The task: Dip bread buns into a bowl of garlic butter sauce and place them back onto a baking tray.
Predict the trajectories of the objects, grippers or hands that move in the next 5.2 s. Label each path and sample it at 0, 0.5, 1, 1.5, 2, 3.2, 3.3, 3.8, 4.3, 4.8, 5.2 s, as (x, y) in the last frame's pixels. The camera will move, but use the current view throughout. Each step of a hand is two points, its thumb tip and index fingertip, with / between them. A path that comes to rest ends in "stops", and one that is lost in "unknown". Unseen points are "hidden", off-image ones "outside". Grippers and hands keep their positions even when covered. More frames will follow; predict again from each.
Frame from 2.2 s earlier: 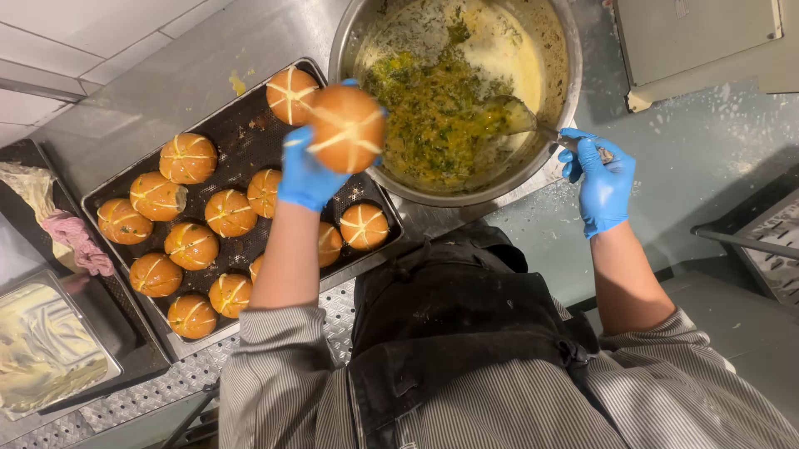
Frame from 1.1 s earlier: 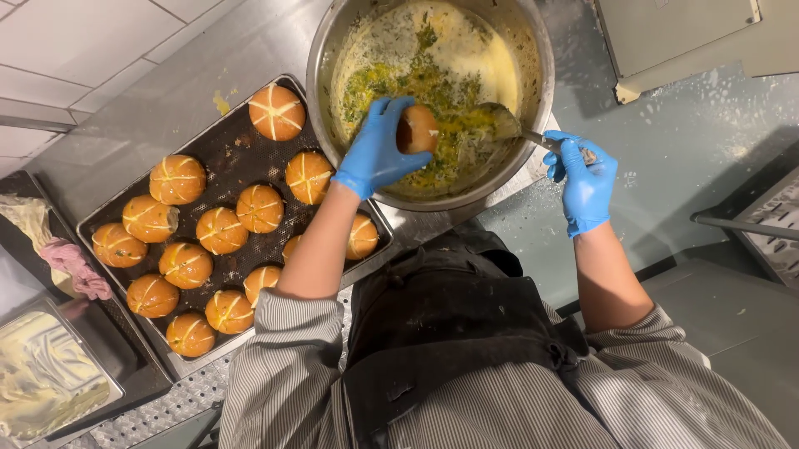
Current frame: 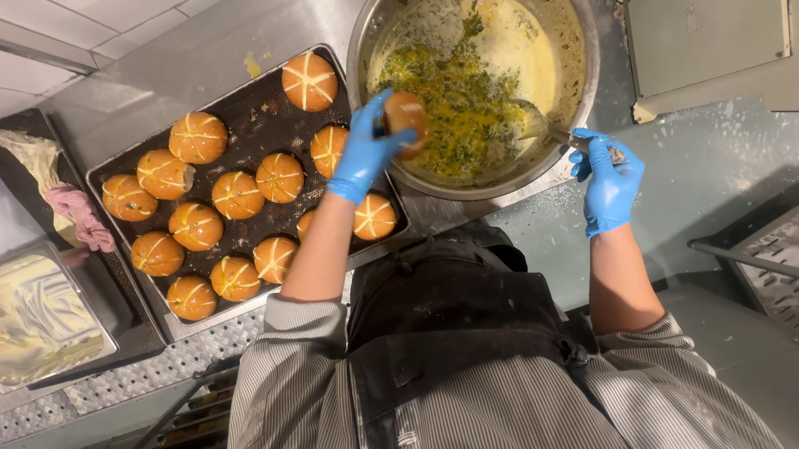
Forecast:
round bun with cream star: (404, 123) (258, 116) (246, 128) stops
round bun with cream star: (310, 81) (310, 81) (310, 81) (307, 85) (300, 82) (433, 122) (442, 124) (441, 137) (437, 120) (423, 125) (414, 133)
large metal spoon: (557, 133) (556, 133) (542, 128) (482, 153) (540, 138) stops
left hand: (415, 136)/(389, 91) (227, 118)/(249, 104) (226, 131)/(246, 126) (297, 97)/(283, 91) (285, 85)/(287, 74) (438, 137)/(435, 82) (447, 155)/(446, 95) (427, 168)/(467, 108) (455, 143)/(426, 83) (439, 148)/(410, 93) (431, 157)/(399, 103)
right hand: (595, 138)/(580, 135) (596, 135)/(583, 133) (578, 141)/(563, 137) (513, 165)/(497, 159) (580, 150)/(567, 146) (586, 147)/(569, 146) (585, 147)/(568, 146) (586, 147)/(571, 143) stops

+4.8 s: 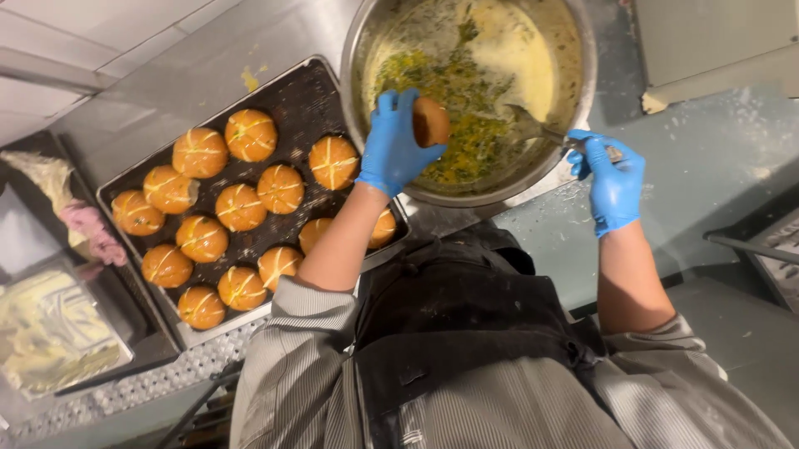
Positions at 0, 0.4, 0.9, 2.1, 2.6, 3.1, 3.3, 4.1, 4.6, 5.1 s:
round bun with cream star: (427, 123) (419, 131) (299, 90) (316, 92) stops
round bun with cream star: (280, 268) (280, 268) (280, 268) (280, 268) (275, 252) (258, 263) (252, 266) (440, 131) (491, 142) (489, 122)
large metal spoon: (547, 132) (549, 135) (548, 136) (496, 163) (480, 111) (499, 144) (523, 136) (593, 115) (585, 120) (586, 123)
left hand: (443, 146)/(414, 91) (435, 155)/(404, 101) (266, 90)/(292, 76) (285, 289)/(272, 282) (289, 261)/(289, 257) (265, 278)/(264, 257) (246, 285)/(251, 252) (422, 131)/(433, 90) (471, 162)/(490, 124) (489, 159)/(479, 106)
right hand: (591, 138)/(575, 140) (592, 138)/(576, 135) (589, 141)/(575, 139) (524, 162)/(509, 156) (497, 105)/(488, 101) (548, 131)/(535, 137) (577, 135)/(559, 141) (636, 133)/(618, 131) stops

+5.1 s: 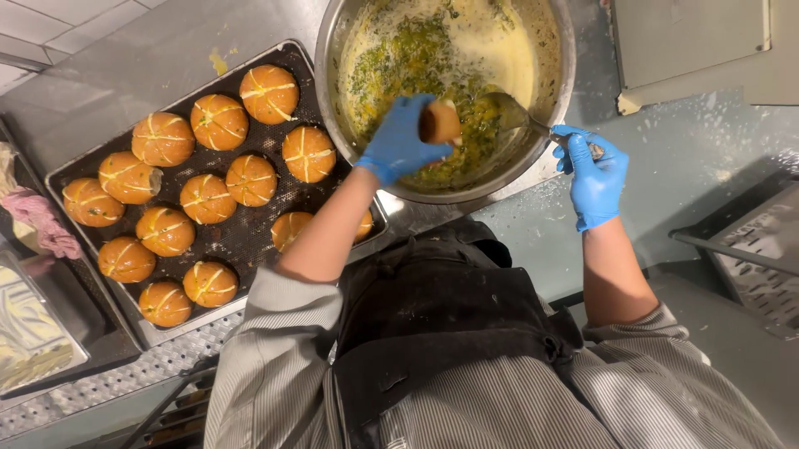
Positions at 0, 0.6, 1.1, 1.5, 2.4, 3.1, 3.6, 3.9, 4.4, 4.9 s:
round bun with cream star: (438, 123) (414, 157) (244, 254) (247, 253) (259, 254) stops
round bun with cream star: (292, 232) (292, 232) (292, 232) (292, 232) (294, 211) (274, 235) (446, 130) (461, 137) (468, 130) (453, 139)
large metal spoon: (534, 123) (527, 120) (508, 110) (504, 110) (501, 125) (527, 133) (547, 116) (543, 119) (548, 118) (541, 120)
left hand: (443, 158)/(434, 106) (424, 170)/(404, 130) (224, 266)/(239, 244) (228, 275)/(245, 256) (289, 229)/(295, 220) (243, 248)/(259, 206) (434, 137)/(439, 77) (447, 148)/(471, 113) (454, 155)/(465, 110) (457, 164)/(440, 119)
right hand: (574, 135)/(561, 129) (570, 127)/(557, 124) (551, 112)/(536, 115) (547, 110)/(533, 109) (546, 133)/(532, 131) (574, 130)/(559, 139) (592, 119)/(577, 118) (584, 123)/(569, 121) stops

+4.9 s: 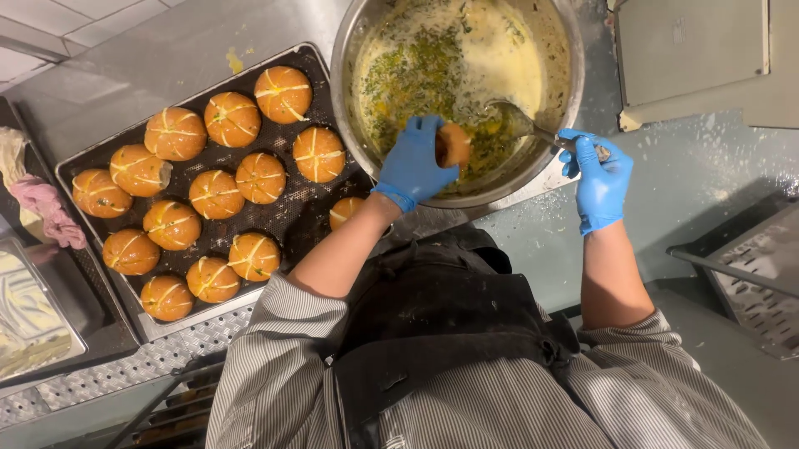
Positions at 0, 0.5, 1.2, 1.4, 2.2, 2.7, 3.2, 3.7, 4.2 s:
round bun with cream star: (452, 146) (406, 163) (307, 226) (304, 225) (301, 233) stops
round bun with cream star: (348, 215) (348, 215) (348, 215) (348, 215) (361, 212) (359, 202) (323, 208) (381, 141) (473, 149)
large metal spoon: (539, 131) (538, 127) (540, 120) (540, 120) (540, 124) (537, 130) (506, 161) (556, 130) (569, 126)
left hand: (455, 171)/(441, 126) (396, 169)/(398, 144) (296, 239)/(305, 219) (289, 240)/(304, 220) (352, 230)/(355, 221) (352, 217)/(352, 205) (297, 231)/(314, 187) (342, 151)/(377, 107) (457, 166)/(478, 128)
right hand: (582, 138)/(567, 137) (585, 129)/(571, 128) (595, 115)/(576, 100) (597, 115)/(576, 99) (595, 118)/(576, 106) (585, 137)/(578, 142) (549, 152)/(531, 158) (603, 137)/(582, 136) (617, 132)/(599, 131)

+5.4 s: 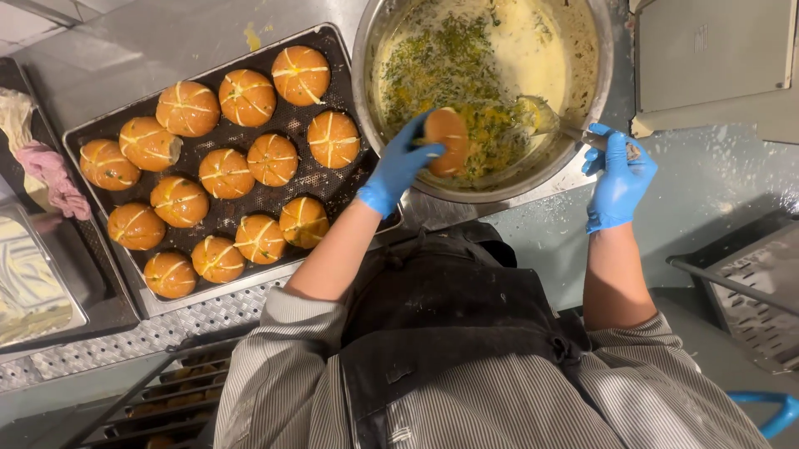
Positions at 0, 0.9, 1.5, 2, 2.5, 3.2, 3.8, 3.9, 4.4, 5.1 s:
round bun with cream star: (247, 97) (247, 97) (247, 97) (247, 97) (247, 97) (247, 97) (247, 97) (247, 97) (247, 97) (274, 91)
round bun with cream star: (301, 75) (301, 75) (301, 75) (301, 75) (301, 75) (301, 75) (301, 75) (301, 75) (301, 75) (338, 56)
round bun with cream star: (260, 238) (260, 238) (260, 238) (260, 238) (260, 238) (260, 238) (260, 238) (260, 238) (260, 238) (294, 239)
round bun with cream star: (303, 222) (303, 222) (303, 222) (303, 222) (303, 222) (303, 222) (303, 222) (303, 222) (303, 222) (332, 224)
round bun with cream star: (446, 141) (363, 195) (331, 184) (386, 114) (446, 131) (387, 160) (363, 200) (359, 199) (372, 195) (416, 182)
large metal spoon: (566, 128) (387, 170) (388, 183) (443, 166) (449, 139) (486, 130) (492, 132) (484, 130) (518, 121) (373, 207)
dark perforated baking tray: (232, 166) (232, 166) (232, 166) (232, 166) (232, 166) (232, 166) (232, 166) (232, 166) (241, 167) (298, 150)
left hand: (442, 155)/(434, 116) (342, 201)/(358, 188) (299, 206)/(325, 173) (352, 120)/(393, 92) (450, 153)/(458, 110) (362, 160)/(380, 135) (352, 215)/(350, 198) (348, 221)/(346, 206) (274, 265)/(269, 256) (210, 272)/(210, 261)
right hand: (616, 132)/(597, 128) (543, 138)/(533, 129) (544, 147)/(533, 142) (582, 130)/(567, 129) (591, 117)/(573, 119) (615, 113)/(601, 110) (629, 106)/(610, 100) (621, 106)/(608, 100) (641, 81)/(627, 79) (461, 155)/(456, 152)

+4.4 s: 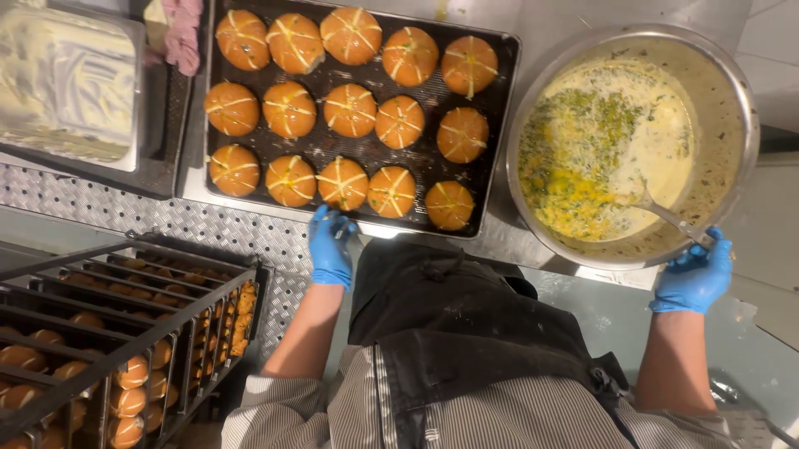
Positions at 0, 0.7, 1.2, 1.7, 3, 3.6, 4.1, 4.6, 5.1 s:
round bun with cream star: (409, 56) (424, 78) (378, 87) (342, 94) outside hidden hidden hidden hidden
round bun with cream star: (469, 65) (490, 82) (438, 87) (408, 86) outside outside hidden hidden hidden
round bun with cream star: (343, 183) (362, 207) (312, 221) (291, 241) outside outside outside outside outside
round bun with cream star: (392, 191) (422, 210) (377, 220) (363, 233) outside outside outside outside outside
round bun with cream star: (449, 205) (494, 216) (473, 224) (458, 224) (172, 357) outside outside outside hidden
large metal spoon: (669, 217) (558, 220) (558, 220) (558, 220) hidden hidden hidden hidden hidden
dark perforated baking tray: (355, 116) (386, 136) (348, 156) (319, 169) outside outside hidden hidden hidden
left hand: (331, 215)/(328, 205) (251, 188)/(255, 178) (213, 167)/(241, 169) (179, 205)/(213, 197) outside outside outside outside outside
right hand: (726, 239)/(714, 231) (548, 215)/(541, 210) (529, 184)/(519, 179) (517, 181)/(513, 176) (148, 317)/(141, 316) outside outside outside outside

